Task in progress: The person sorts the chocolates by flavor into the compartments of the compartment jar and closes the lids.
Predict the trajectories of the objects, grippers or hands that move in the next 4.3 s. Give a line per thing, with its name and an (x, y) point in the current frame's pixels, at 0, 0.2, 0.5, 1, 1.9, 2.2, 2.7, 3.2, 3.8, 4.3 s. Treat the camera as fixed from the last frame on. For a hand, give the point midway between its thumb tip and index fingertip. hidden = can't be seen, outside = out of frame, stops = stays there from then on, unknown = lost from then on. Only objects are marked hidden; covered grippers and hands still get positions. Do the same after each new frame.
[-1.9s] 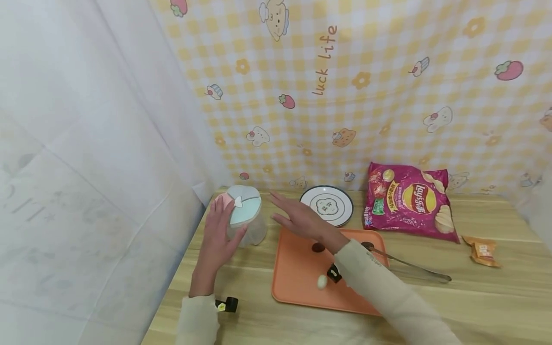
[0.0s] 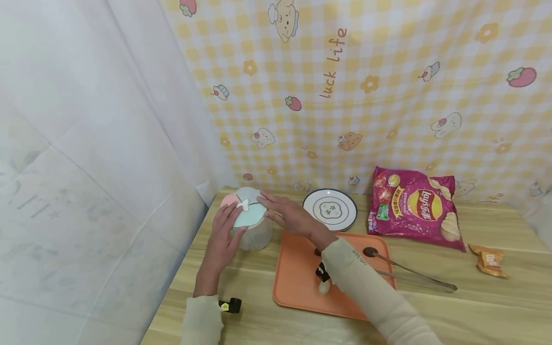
mint green flip lid of the compartment jar: (251, 215) (251, 214) (250, 215) (249, 213) (250, 209) (252, 205) (250, 203) stops
metal tongs: (414, 274) (414, 274) (414, 274) (414, 274) (414, 274) (414, 274) (414, 274) (414, 274) (407, 272) (402, 269)
left hand: (240, 219) (239, 219) (240, 219) (239, 216) (236, 214) (235, 211) (232, 210) (231, 206) stops

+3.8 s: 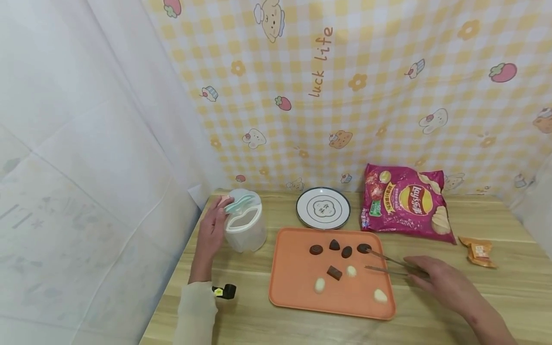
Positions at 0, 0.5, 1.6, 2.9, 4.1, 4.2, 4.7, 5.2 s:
metal tongs: (398, 267) (393, 265) (370, 268) (361, 273) (358, 266) (358, 264) (347, 252) (315, 230)
square brown chocolate: (335, 272) (335, 272) (335, 272) (334, 270) (333, 265) (332, 264) (323, 251) (290, 228)
right hand: (405, 271) (405, 274) (381, 280) (373, 284) (375, 277) (375, 275) (368, 266) (334, 242)

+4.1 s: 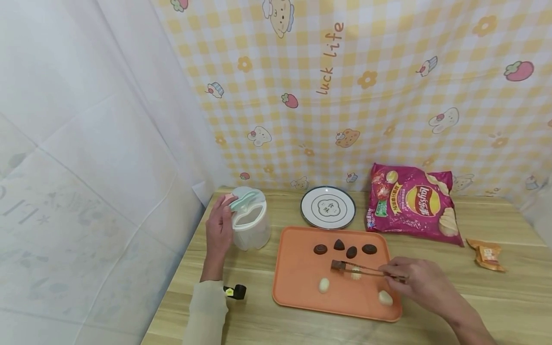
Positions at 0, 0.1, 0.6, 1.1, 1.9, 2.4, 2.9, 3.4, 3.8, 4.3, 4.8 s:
metal tongs: (370, 271) (370, 270) (360, 259) (328, 234) (282, 214) (273, 214) (273, 215) (274, 215) (281, 213) (307, 231) (329, 240)
square brown chocolate: (338, 265) (337, 264) (328, 251) (295, 228) (253, 214) (245, 217) (246, 217) hidden hidden hidden hidden
right hand: (381, 278) (381, 277) (375, 267) (341, 243) (292, 218) (283, 216) (283, 218) (283, 218) (289, 217) (315, 232) (335, 241)

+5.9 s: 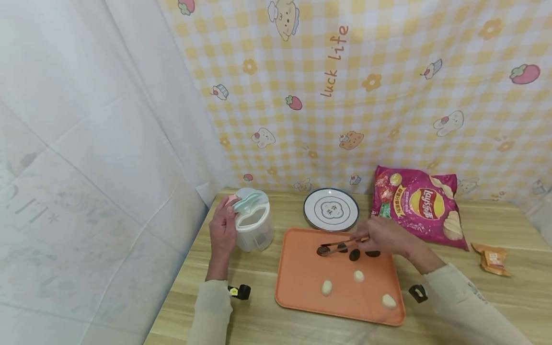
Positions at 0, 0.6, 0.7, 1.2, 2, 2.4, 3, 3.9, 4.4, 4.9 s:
metal tongs: (343, 243) (343, 244) (343, 244) (342, 240) (315, 218) (294, 214) (280, 217) (281, 217) (283, 217) (294, 221)
oval brown chocolate: (323, 251) (323, 250) (324, 250) (320, 246) (288, 215) (266, 208) (256, 211) (258, 211) hidden hidden
right hand: (351, 246) (351, 248) (351, 248) (351, 243) (323, 221) (300, 218) (287, 222) (288, 221) (290, 222) (303, 226)

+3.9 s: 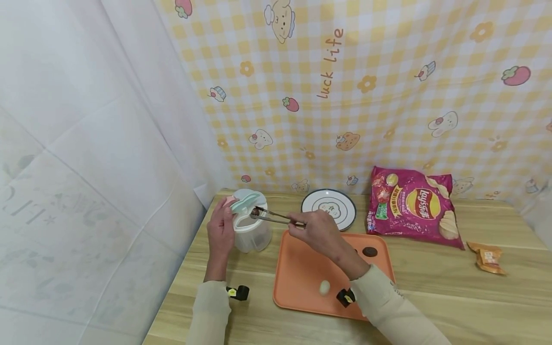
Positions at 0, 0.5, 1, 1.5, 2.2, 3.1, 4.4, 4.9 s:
metal tongs: (279, 218) (281, 218) (292, 221) (315, 230) (359, 251) (384, 264) stops
right hand: (285, 222) (287, 223) (300, 226) (324, 238) (366, 257) (391, 269) (390, 271) (385, 264)

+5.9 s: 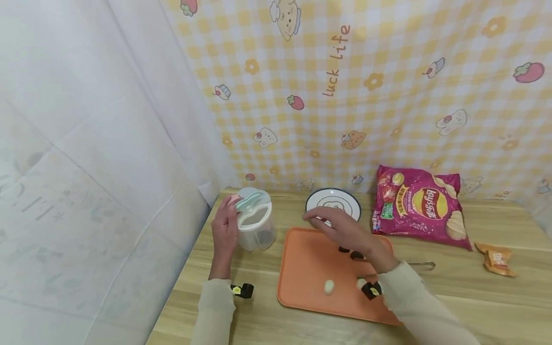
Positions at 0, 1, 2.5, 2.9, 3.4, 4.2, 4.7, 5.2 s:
mint green flip lid of the compartment jar: (250, 200) (249, 201) (253, 210) (253, 214) stops
left hand: (233, 204) (231, 204) (238, 216) (240, 218) (241, 219) stops
right hand: (305, 222) (262, 196) (263, 204) (260, 207) (260, 210) (260, 207) (261, 203) (266, 202)

